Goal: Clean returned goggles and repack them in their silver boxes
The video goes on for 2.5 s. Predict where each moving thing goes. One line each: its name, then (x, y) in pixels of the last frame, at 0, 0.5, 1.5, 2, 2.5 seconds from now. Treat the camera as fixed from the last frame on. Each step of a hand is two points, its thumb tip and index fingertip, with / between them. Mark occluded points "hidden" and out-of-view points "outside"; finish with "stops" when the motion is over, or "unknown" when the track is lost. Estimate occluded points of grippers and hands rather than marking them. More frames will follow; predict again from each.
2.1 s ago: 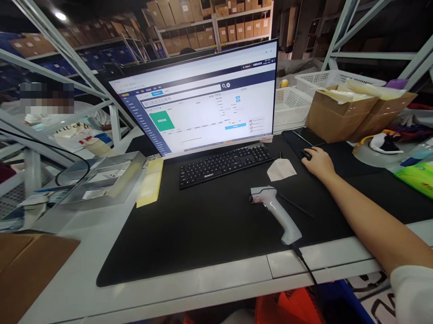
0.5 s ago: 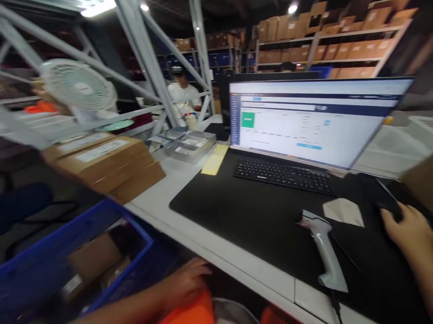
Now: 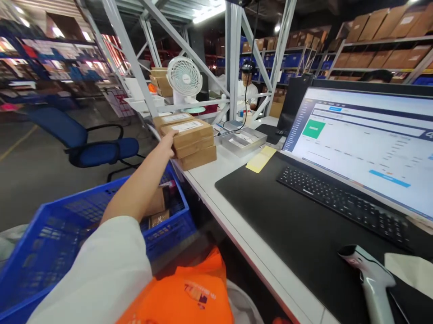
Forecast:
cardboard shipping box with white label: (201, 148) (193, 147) (325, 233) (319, 195) (313, 197)
gray handheld barcode scanner: (372, 283) (372, 283) (374, 288) (375, 290) outside

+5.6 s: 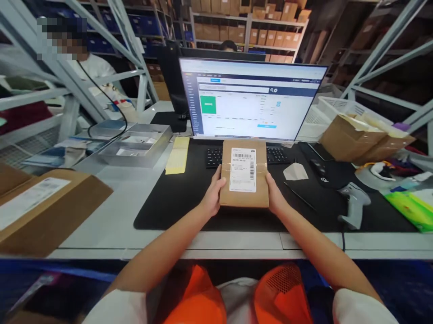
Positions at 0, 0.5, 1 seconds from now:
cardboard shipping box with white label: (244, 174) (223, 157) (244, 172)
right hand: (269, 169)/(256, 162) (259, 150)/(259, 148) (266, 168)/(261, 157)

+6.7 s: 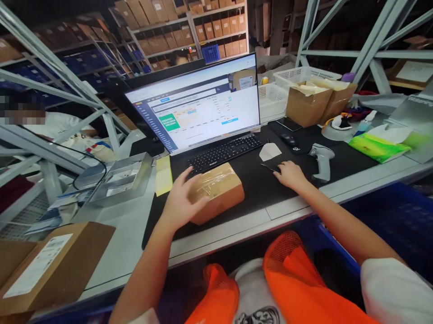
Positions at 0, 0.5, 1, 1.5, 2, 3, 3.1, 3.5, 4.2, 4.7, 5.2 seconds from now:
cardboard shipping box with white label: (215, 191) (213, 192) (208, 190) (207, 190) (207, 190) (206, 195) (202, 204) (168, 222) (200, 197) (198, 193) (198, 192)
black utility knife: (270, 168) (265, 186) (245, 194) (245, 192) (244, 195) (248, 166) (241, 166) (198, 186) (244, 200) (236, 198) (235, 194)
left hand: (208, 196)/(201, 175) (215, 211)/(220, 180) (232, 202)/(226, 181) (232, 203)/(226, 181) (233, 201)/(225, 181) (222, 206)/(219, 190) (199, 215)/(195, 198) (125, 229)/(131, 225) (177, 189)/(174, 182) (222, 203)/(216, 190) (224, 202)/(215, 189)
right hand: (272, 171)/(273, 171) (267, 188)/(261, 184) (249, 195)/(245, 187) (249, 192)/(245, 185) (249, 196)/(245, 188) (243, 166)/(243, 168) (236, 168)/(237, 173) (197, 190)/(204, 197) (250, 204)/(247, 198) (239, 198)/(237, 190) (237, 193)/(236, 186)

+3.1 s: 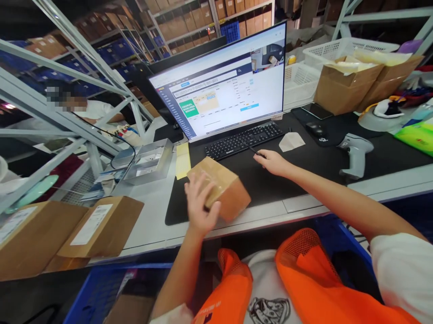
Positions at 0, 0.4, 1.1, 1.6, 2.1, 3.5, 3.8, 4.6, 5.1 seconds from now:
cardboard shipping box with white label: (219, 189) (187, 203) (217, 182) (215, 179) (215, 177) (234, 175) stops
black utility knife: (259, 155) (216, 171) (261, 189) (252, 186) (251, 182) (238, 176) (234, 178) (234, 178) (279, 160)
left hand: (216, 199)/(213, 183) (152, 204)/(156, 201) (196, 173)/(193, 166) (238, 190)/(233, 177) (240, 189)/(231, 176) (230, 193)/(231, 184) stops
right hand: (254, 157)/(255, 161) (215, 176)/(221, 183) (266, 194)/(263, 187) (255, 187)/(253, 179) (254, 182)/(252, 175) (244, 180)/(236, 171) (240, 183)/(235, 176) (244, 183)/(238, 176) (287, 165)/(283, 156)

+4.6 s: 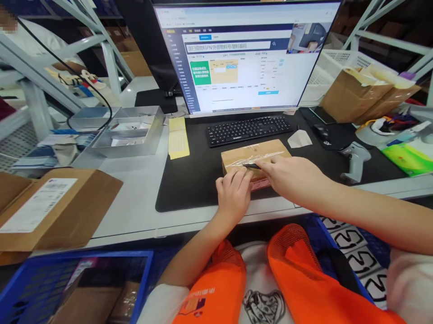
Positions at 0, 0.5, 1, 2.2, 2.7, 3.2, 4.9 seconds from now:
cardboard shipping box with white label: (256, 165) (258, 165) (256, 168) (255, 163) (262, 154) (278, 131) hidden
black utility knife: (253, 167) (296, 155) hidden hidden hidden hidden hidden
silver goggles box: hidden hidden hidden (253, 166) (262, 158) hidden (262, 164)
left hand: (249, 182)/(252, 173) (250, 183)/(252, 174) (259, 159)/(263, 138) (241, 178)/(228, 174) (244, 189)/(217, 148) (262, 168)/(243, 145) (235, 156)/(233, 137)
right hand: (270, 173)/(261, 165) (312, 161)/(306, 152) (290, 151)/(286, 144) (276, 163)/(275, 169) (305, 179)/(310, 157) (289, 162)/(274, 148) unknown

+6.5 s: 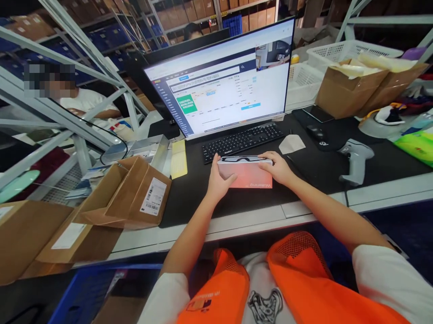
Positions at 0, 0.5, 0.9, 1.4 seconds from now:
silver goggles box: (245, 172) (247, 162) (243, 174) (218, 166)
left hand: (237, 174)/(216, 152) (231, 172)/(215, 158) (241, 194)/(208, 161) (199, 165)/(204, 162)
right hand: (258, 164)/(257, 158) (271, 153)/(265, 152) (258, 176)/(249, 168) (257, 174)/(250, 157)

